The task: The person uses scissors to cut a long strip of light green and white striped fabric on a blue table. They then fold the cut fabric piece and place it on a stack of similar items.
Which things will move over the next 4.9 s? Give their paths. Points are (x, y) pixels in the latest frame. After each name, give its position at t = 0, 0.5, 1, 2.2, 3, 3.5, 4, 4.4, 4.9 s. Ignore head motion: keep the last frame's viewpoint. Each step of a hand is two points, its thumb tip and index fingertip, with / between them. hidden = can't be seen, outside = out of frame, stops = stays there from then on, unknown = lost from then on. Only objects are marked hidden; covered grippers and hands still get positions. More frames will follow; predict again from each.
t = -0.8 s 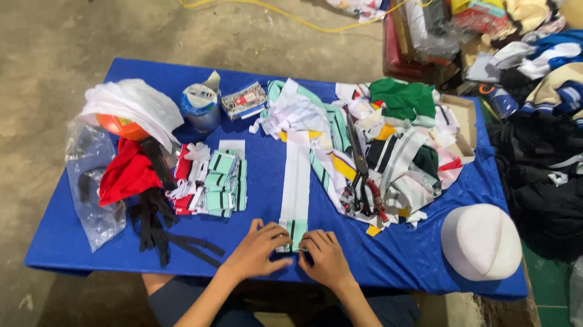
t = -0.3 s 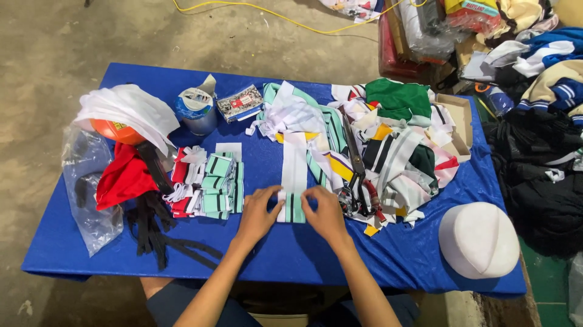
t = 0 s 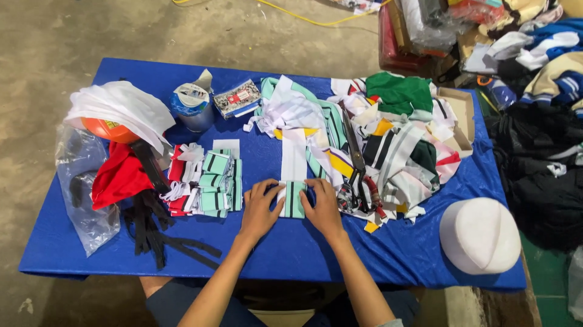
light green and white striped fabric strip: (293, 177) (293, 178) (290, 204) (292, 188) (290, 221) (288, 201) stops
left hand: (283, 199)/(283, 190) (280, 220)/(284, 217) (279, 244)/(280, 243) (278, 190)/(280, 178) (283, 251)/(283, 248) (281, 190)/(285, 187) (283, 195)/(279, 180) (281, 199)/(283, 188) (274, 213)/(280, 207)
right hand: (301, 190)/(305, 182) (302, 214)/(301, 212) (300, 248)/(299, 245) (308, 197)/(308, 195) (299, 249)/(302, 245) (299, 190)/(301, 190) (302, 192)/(303, 180) (297, 194)/(298, 190) (299, 212)/(295, 208)

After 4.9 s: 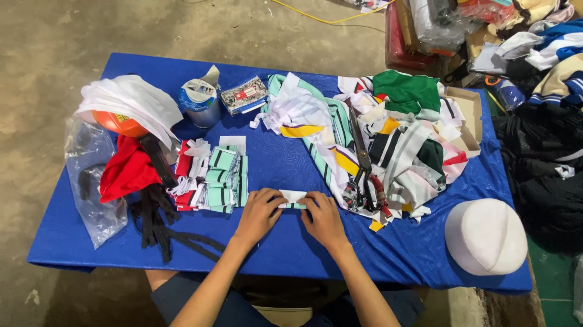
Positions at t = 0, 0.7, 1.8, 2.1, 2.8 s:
light green and white striped fabric strip: (292, 199) (294, 187) (290, 187) (290, 192) (254, 211)
left hand: (280, 210)/(286, 204) (288, 180)/(292, 176) (280, 186)/(284, 177) (282, 192)/(285, 188) (250, 215)/(248, 209)
right hand: (305, 209)/(301, 205) (303, 182)/(300, 178) (299, 183)/(300, 176) (296, 193)/(298, 186) (260, 202)/(263, 208)

